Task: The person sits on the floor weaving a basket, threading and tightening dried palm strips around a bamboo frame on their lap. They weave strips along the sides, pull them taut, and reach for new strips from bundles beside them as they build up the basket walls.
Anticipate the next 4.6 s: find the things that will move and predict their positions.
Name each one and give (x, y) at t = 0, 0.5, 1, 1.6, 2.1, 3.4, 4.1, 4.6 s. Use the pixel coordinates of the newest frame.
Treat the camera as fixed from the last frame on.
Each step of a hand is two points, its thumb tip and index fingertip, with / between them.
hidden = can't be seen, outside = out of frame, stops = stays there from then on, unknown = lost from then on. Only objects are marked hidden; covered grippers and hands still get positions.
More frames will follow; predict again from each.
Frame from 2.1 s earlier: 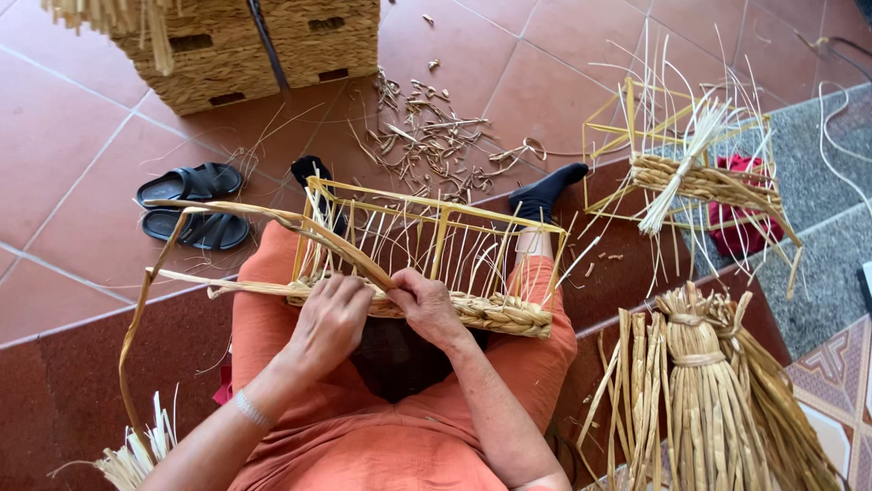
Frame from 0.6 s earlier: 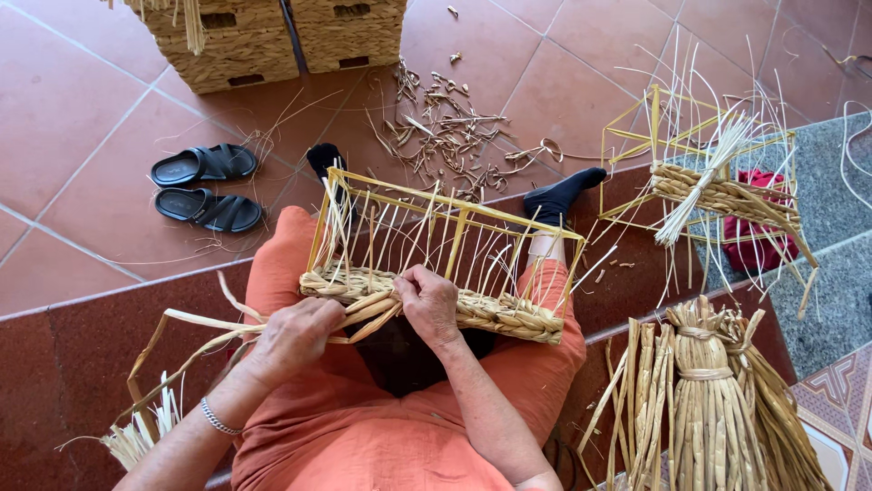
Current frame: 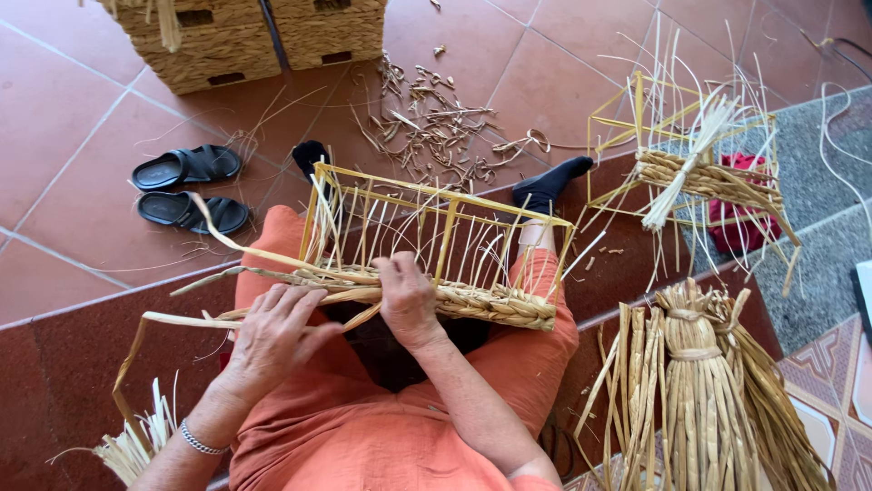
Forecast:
partly woven basket with yellow frame: (429, 263) (430, 261) (433, 263) (435, 262) (434, 262) (440, 260) (452, 254) (459, 252)
left hand: (334, 327)/(317, 288) (309, 290)/(323, 279) (366, 255)/(361, 225) (323, 267)/(356, 276) (310, 284)/(316, 282) (342, 304)/(327, 306) (357, 288)/(334, 276) (343, 309)/(332, 316)
right hand: (388, 265)/(379, 260) (375, 302)/(365, 282) (380, 283)/(378, 276) (372, 276)/(368, 273) (365, 271)/(375, 277) (536, 280)/(574, 266) (533, 278)/(564, 268) (403, 271)/(415, 276)

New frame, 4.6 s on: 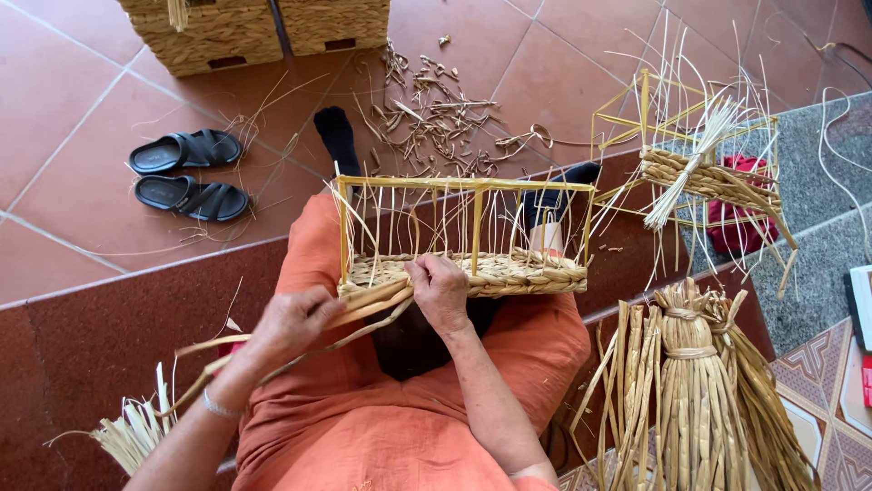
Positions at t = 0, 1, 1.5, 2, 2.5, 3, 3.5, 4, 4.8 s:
left hand: (346, 300)/(334, 307) (337, 291)/(344, 283) (388, 271)/(378, 278) (360, 286)/(380, 294) (347, 293)/(348, 281) (320, 284)/(315, 276) (346, 323)/(340, 302) (305, 319)/(302, 306) (376, 233)/(368, 227)
right hand: (407, 263)/(418, 269) (399, 298)/(390, 280) (403, 283)/(399, 274) (393, 280)/(393, 268) (386, 279)/(390, 280) (391, 275)/(396, 266) (390, 278)/(385, 268) (386, 293)/(375, 273) (390, 285)/(391, 276)

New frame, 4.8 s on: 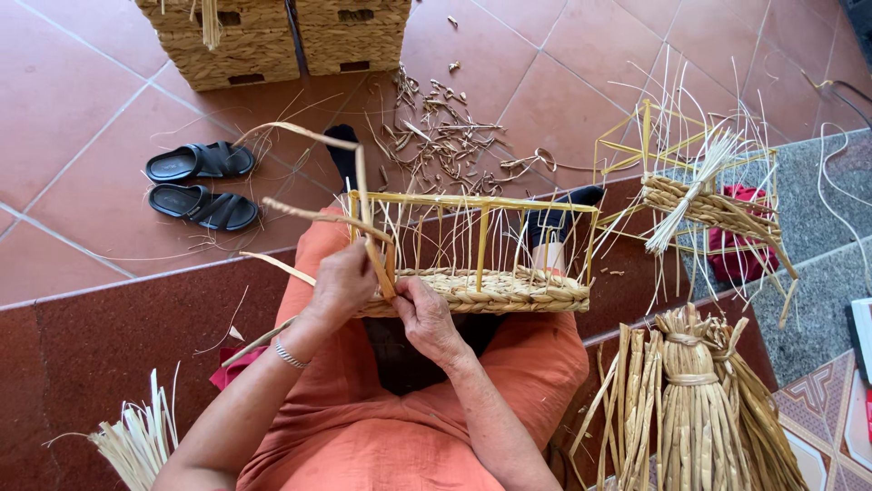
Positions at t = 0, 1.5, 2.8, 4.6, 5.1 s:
long dried palm strip: hidden hidden hidden (595, 426) (349, 337)
left hand: (384, 245)/(376, 240) (338, 295)/(332, 293) (366, 272)/(380, 263) (285, 270)/(280, 250) (286, 292)/(310, 291)
right hand: (395, 297)/(396, 289) (378, 280)/(380, 274) (354, 271)/(354, 260) (595, 383)/(594, 381) (411, 382)/(411, 375)

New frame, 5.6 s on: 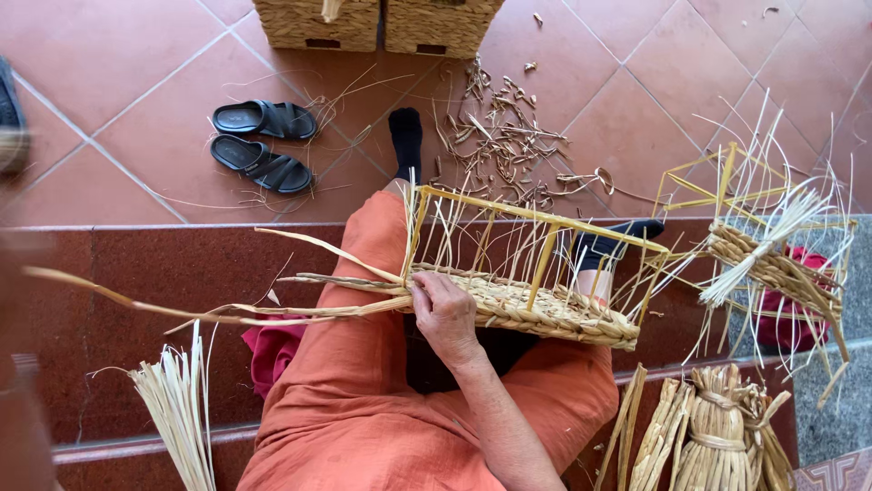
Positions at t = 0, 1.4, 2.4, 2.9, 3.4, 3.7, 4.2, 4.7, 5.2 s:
partly woven basket with yellow frame: (525, 280) (521, 273) (518, 276) (525, 250) (469, 192) (473, 212) (450, 235) stops
long dried palm strip: (218, 316) (266, 264) (248, 258) (288, 257) (343, 301) (329, 341) (325, 354) (410, 388) (392, 385)
left hand: (156, 167)/(150, 131) (380, 305)/(384, 276) (363, 255)/(371, 233) (385, 277)/(385, 262) (405, 217)/(378, 158) (411, 259)/(393, 202) (385, 278)/(363, 219) (465, 327)/(491, 302) (499, 326)/(495, 319)
right hand: (416, 288)/(415, 277) (412, 286)/(417, 264) (398, 279)/(405, 275) (436, 250)/(436, 245) (558, 246)/(554, 228) (553, 282)/(556, 265) (522, 290)/(536, 269) (521, 295)/(523, 271) (519, 299)/(523, 291)

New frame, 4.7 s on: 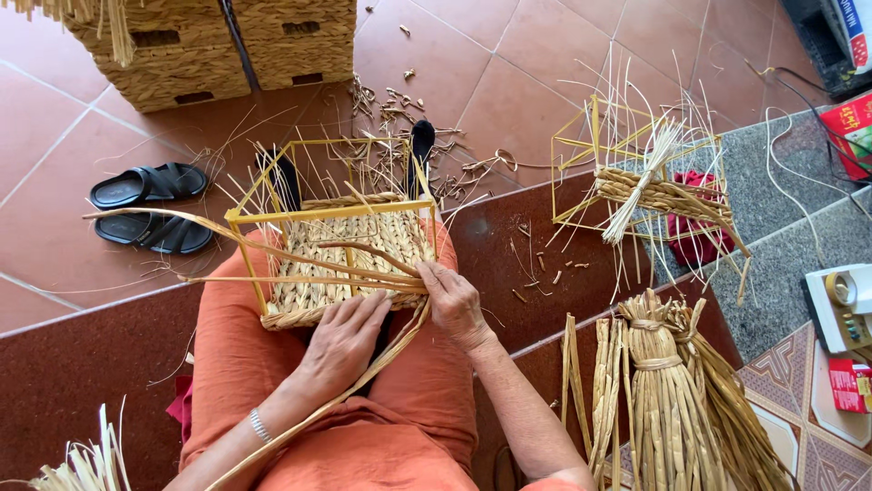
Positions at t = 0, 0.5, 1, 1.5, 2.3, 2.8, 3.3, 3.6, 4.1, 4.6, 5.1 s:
long dried palm strip: (334, 402) (318, 406) (310, 407) (330, 425) (333, 419) (331, 432) (271, 392) (248, 308) (244, 345) hidden hidden
left hand: (371, 326)/(386, 294) (410, 317)/(406, 311) (411, 278)/(420, 277) (398, 328)/(405, 287) (384, 315)/(383, 309) (408, 352)/(392, 312) (365, 317)/(371, 332) (315, 278)/(341, 296) (378, 306)/(378, 297) (404, 290)/(403, 276) (401, 337)/(414, 306)
right hand: (429, 281)/(421, 259) (429, 286)/(430, 278) (432, 286)/(431, 277) (419, 296)/(416, 294) (419, 281)/(423, 283) (414, 284)/(420, 268) (421, 312)/(409, 290) (413, 301)/(412, 292) (418, 303)/(413, 292) (416, 294)/(417, 286) (406, 295)/(400, 291)

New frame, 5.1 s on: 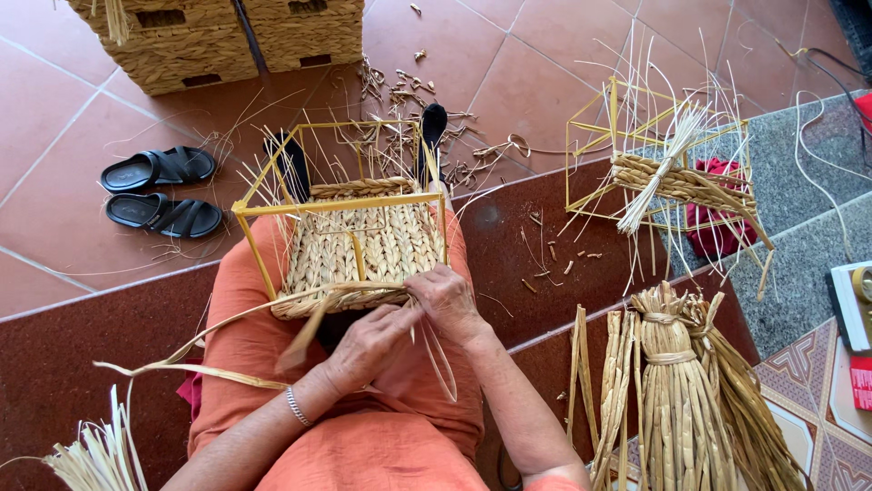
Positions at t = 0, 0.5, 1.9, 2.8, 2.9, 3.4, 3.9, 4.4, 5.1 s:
left hand: (406, 327)/(419, 296) (359, 304)/(365, 292) (365, 303)/(374, 284) (380, 312)/(379, 277) (361, 308)/(363, 269) (356, 322)/(361, 310) (287, 286)/(265, 278) (253, 256)/(253, 249) (251, 262)/(255, 253)
right hand: (412, 284)/(406, 280) (408, 281)/(415, 283) (405, 290)/(402, 280) (395, 286)/(392, 284) (397, 291)/(392, 290) (388, 282)/(398, 285) (450, 277)/(453, 270) (446, 282)/(450, 268) (468, 271)/(455, 256)

